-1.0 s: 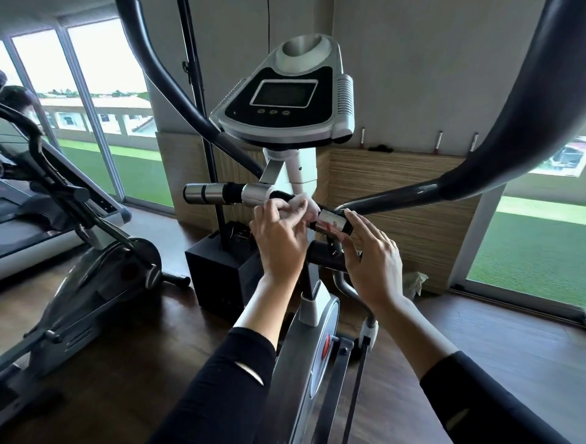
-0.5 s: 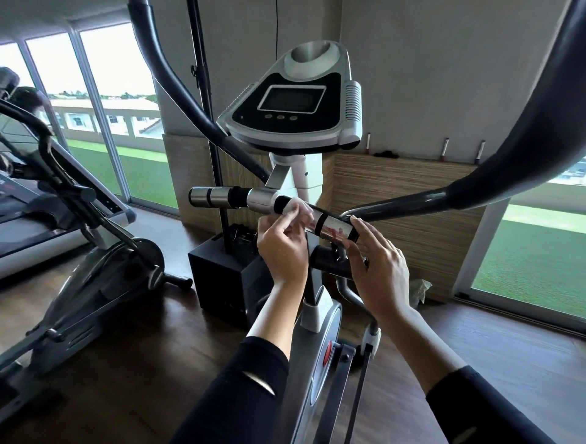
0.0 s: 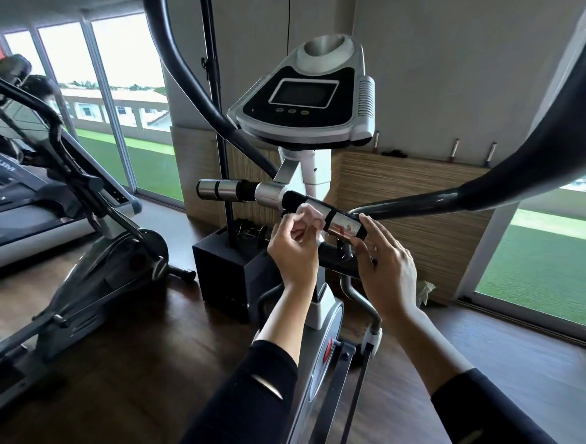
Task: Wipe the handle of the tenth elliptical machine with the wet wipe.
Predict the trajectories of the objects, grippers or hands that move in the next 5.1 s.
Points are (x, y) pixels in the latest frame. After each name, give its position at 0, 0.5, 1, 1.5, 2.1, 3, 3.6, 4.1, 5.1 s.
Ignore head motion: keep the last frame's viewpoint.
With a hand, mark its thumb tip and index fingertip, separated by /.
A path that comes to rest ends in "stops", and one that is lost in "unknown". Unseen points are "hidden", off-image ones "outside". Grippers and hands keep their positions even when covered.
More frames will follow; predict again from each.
white wet wipe: (309, 217) (309, 218) (309, 219) (306, 216) (348, 218) (329, 213) (332, 225) (332, 224) (332, 207)
left hand: (314, 227)/(307, 216) (313, 221)/(308, 216) (313, 218)/(307, 219) (307, 217)/(300, 215) (346, 222)/(356, 209) (336, 224)/(334, 214) (341, 236)/(339, 224) (342, 224)/(330, 221) (344, 219)/(342, 209)
right hand: (357, 239)/(363, 215) (354, 237)/(362, 214) (355, 238)/(363, 214) (355, 238)/(362, 213) (358, 242)/(370, 216) (362, 241)/(370, 218) (365, 239)/(366, 214) stops

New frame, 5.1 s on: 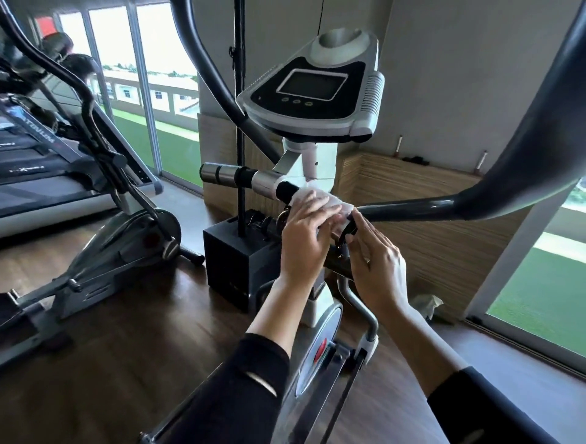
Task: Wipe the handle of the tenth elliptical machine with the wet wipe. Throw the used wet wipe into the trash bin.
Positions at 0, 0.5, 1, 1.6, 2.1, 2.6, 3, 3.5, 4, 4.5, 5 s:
white wet wipe: (323, 200) (326, 199) (315, 216) (305, 200) (325, 200) (324, 212) (377, 341) hidden hidden hidden hidden
left hand: (333, 214)/(334, 204) (329, 209)/(333, 202) (327, 229)/(319, 223) (321, 217)/(321, 204) (324, 206)/(330, 196) (324, 221)/(331, 212) (379, 352)/(385, 343) unknown
right hand: (352, 237)/(356, 211) (351, 234)/(360, 211) (351, 236)/(360, 211) (348, 234)/(357, 210) (349, 235)/(358, 211) (356, 239)/(367, 224) (421, 390)/(429, 374) unknown

